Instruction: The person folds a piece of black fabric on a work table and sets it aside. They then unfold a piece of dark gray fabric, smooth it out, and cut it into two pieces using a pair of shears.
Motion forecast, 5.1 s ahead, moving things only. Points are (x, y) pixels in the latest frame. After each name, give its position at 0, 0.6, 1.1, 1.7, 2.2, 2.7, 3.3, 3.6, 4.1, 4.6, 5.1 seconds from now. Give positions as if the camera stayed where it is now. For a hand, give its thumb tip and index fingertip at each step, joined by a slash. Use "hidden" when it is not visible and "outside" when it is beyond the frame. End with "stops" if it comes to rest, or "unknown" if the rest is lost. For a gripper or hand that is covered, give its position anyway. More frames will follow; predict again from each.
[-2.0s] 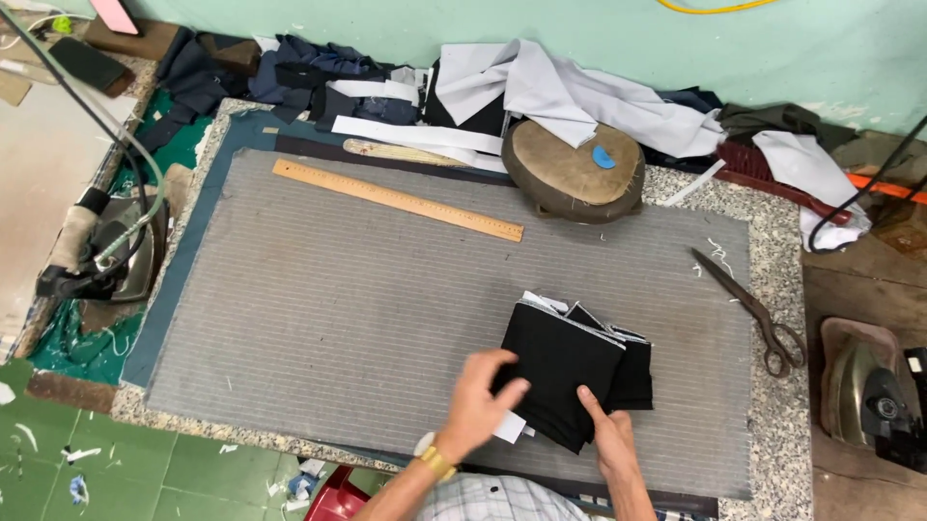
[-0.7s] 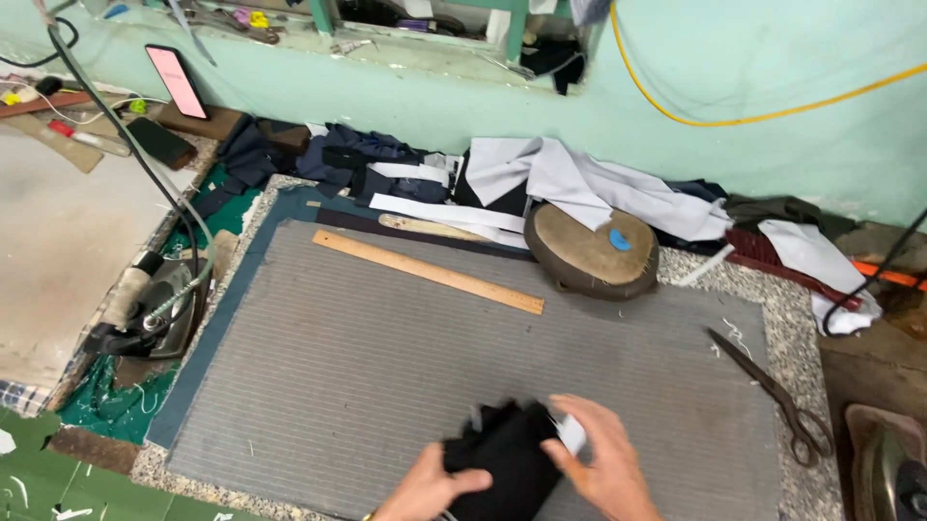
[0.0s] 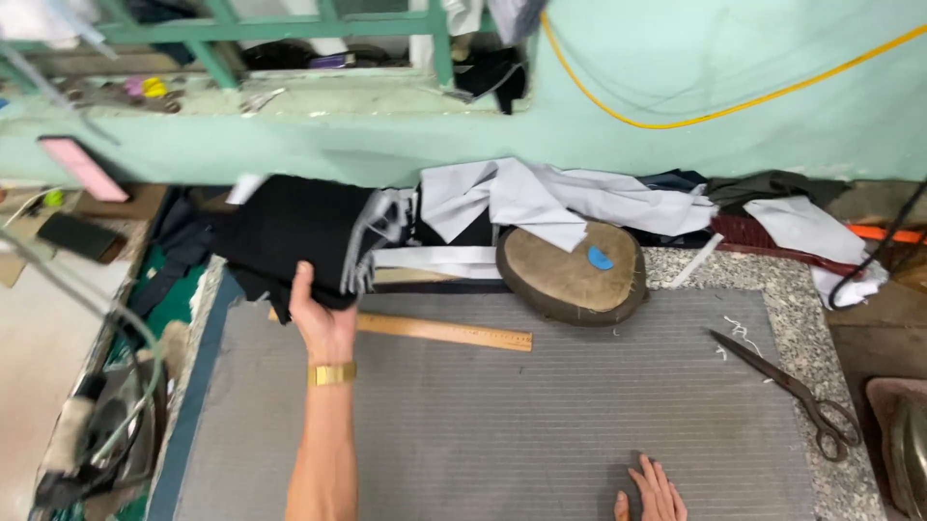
folded black fabric with white edging: (304, 239) (350, 226) stops
narrow navy and white fabric strip: (697, 260) (697, 260) (697, 260) (697, 260) (697, 260) (697, 260) (697, 260) (697, 260) (697, 260) (704, 249) (676, 272)
left hand: (306, 267)/(306, 247) (385, 287)/(372, 282) (522, 470)/(505, 437) (519, 469)/(505, 438) (518, 472)/(502, 442) (511, 466)/(493, 437) (510, 470)/(494, 440) stops
right hand: (625, 483)/(630, 469) (619, 487)/(625, 465) (619, 488)/(624, 465) (635, 506)/(629, 476) (648, 515)/(632, 499) (644, 509)/(630, 500) (651, 510)/(637, 502) (649, 510)/(637, 502) (648, 492)/(636, 480) (668, 286)/(661, 263) (686, 276)/(682, 264)

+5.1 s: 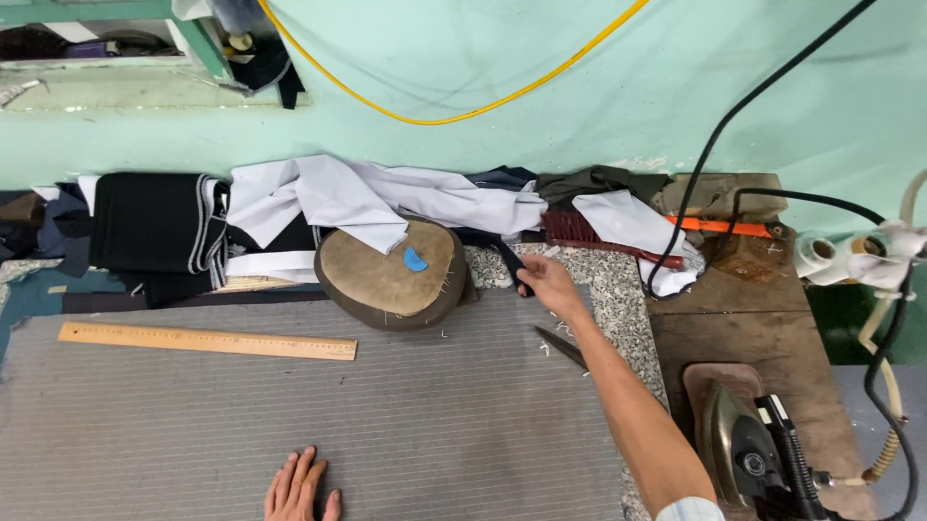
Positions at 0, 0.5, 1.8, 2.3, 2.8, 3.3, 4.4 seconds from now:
dark gray fabric piece: (597, 182) (597, 182) (490, 260) (428, 417) (430, 413) (349, 435) (359, 438)
white fabric scrap: (627, 221) (627, 221) (519, 330) (508, 458) (494, 451) (558, 211) (525, 191)
narrow navy and white fabric strip: (514, 268) (526, 282) stops
left hand: (337, 488)/(323, 459) (327, 463)/(329, 450) (341, 488)/(328, 456) (379, 473)/(358, 442) (377, 448)/(381, 430) (314, 487)/(300, 471) (335, 490)/(332, 498)
right hand: (517, 273)/(519, 260) (564, 241)/(564, 230) (566, 252)/(555, 246) (569, 429)/(563, 419) (491, 484)/(504, 443) (557, 248)/(578, 224) (478, 468)/(469, 449)

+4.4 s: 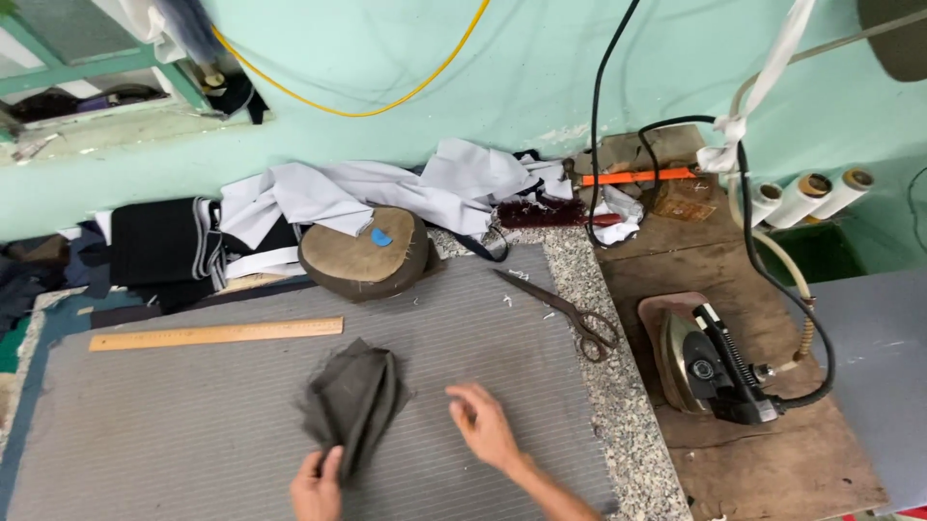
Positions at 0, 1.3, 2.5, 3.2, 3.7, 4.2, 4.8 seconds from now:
dark gray fabric piece: (352, 401) (400, 426) (391, 502) (332, 419) (296, 392) (337, 430) (327, 436)
left hand: (337, 450)/(335, 459) (332, 475)/(332, 466) outside (212, 484)/(232, 456) (82, 477)/(86, 452) (192, 513)/(199, 485) (172, 516)/(176, 492)
right hand: (454, 403)/(446, 391) (474, 409)/(471, 393) (391, 457)/(385, 441) (428, 371)/(419, 353) (469, 320)/(458, 326) (498, 426)/(480, 409) (508, 420)/(485, 412)

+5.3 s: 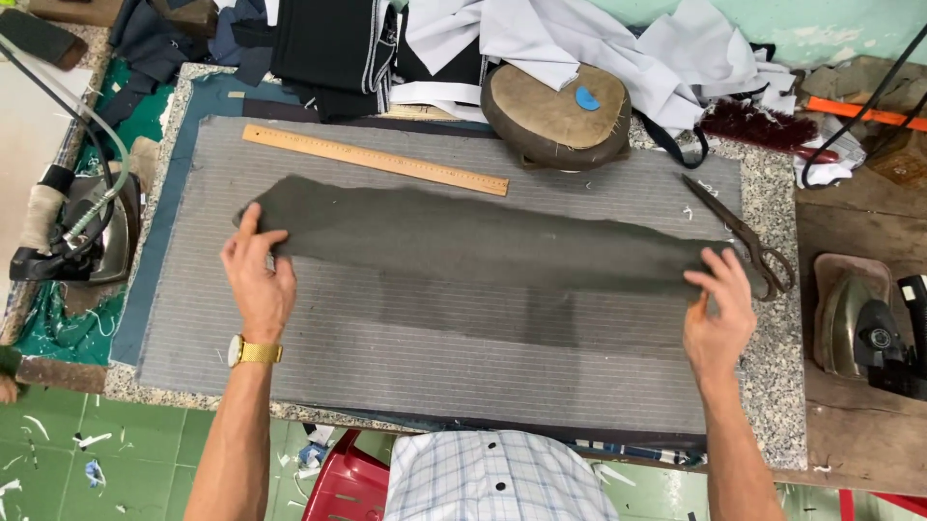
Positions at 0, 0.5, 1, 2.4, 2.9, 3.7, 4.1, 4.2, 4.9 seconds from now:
dark gray fabric piece: (485, 243) (483, 303) (474, 306) (465, 306) stops
large metal shears: (746, 236) (746, 236) (746, 236) (746, 236) (746, 236) (746, 236) (746, 236) (759, 222) (783, 263)
left hand: (280, 255)/(286, 240) (307, 327)/(313, 311) (300, 289)/(281, 269) (392, 293)/(374, 261) (459, 333)/(452, 295) (384, 314)/(361, 287) (513, 372)/(499, 339) (524, 374)/(509, 341) (534, 370)/(517, 339)
right hand: (702, 286)/(680, 275) (644, 358)/(625, 348) (587, 332)/(592, 310) (641, 360)/(673, 336) (544, 356)/(561, 326) (690, 352)/(712, 331) (761, 299)/(759, 272) (763, 288)/(756, 265) (789, 314)/(771, 283)

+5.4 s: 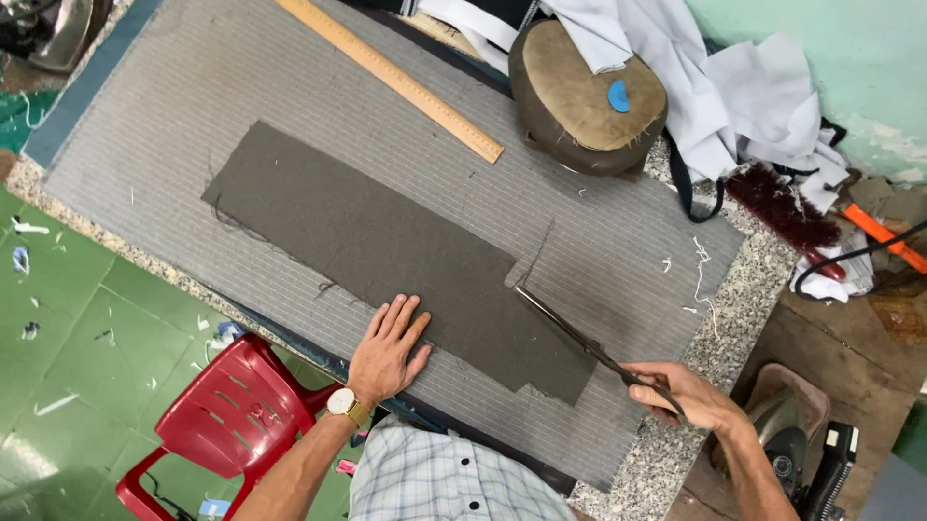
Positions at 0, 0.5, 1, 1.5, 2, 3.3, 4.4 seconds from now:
dark gray fabric piece: (397, 260) (393, 259) (390, 260) (390, 261) (391, 263) (375, 266) (375, 261)
large metal shears: (597, 352) (575, 332) (558, 325) (535, 312) (509, 296) (427, 262) (377, 228)
left hand: (432, 348)/(429, 311) (431, 348)/(430, 316) (430, 348)/(429, 317) (431, 347)/(428, 315) (431, 349)/(428, 314) (389, 327)/(390, 294) (302, 275)/(296, 243)
right hand: (632, 389)/(617, 363) (593, 371)/(593, 342) (571, 363)/(571, 332) (552, 347)/(555, 319) (526, 327)/(528, 304) (430, 286)/(449, 269) (379, 250)/(402, 245)

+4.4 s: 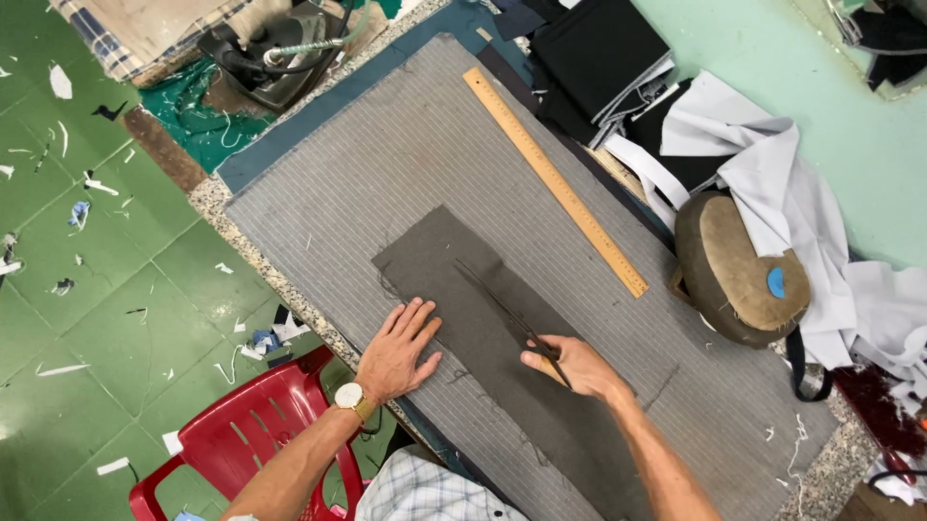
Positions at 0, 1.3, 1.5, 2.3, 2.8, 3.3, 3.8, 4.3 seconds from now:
dark gray fabric piece: (514, 362) (528, 378) (525, 368) (520, 379) (630, 474) (658, 497) (648, 492) (650, 498)
large metal shears: (524, 331) (478, 290) (577, 341) (711, 508) (716, 516) (718, 514) (713, 508) (705, 506)
left hand: (441, 355)/(440, 322) (440, 352)/(440, 321) (444, 339)/(442, 312) (422, 286)/(420, 281) (591, 453)/(581, 425) (639, 513)/(629, 478) (614, 484)/(610, 459) (638, 501)/(624, 484)
right hand: (525, 355)/(533, 347) (481, 326)/(494, 309) (570, 383)/(582, 361) outside outside outside outside outside

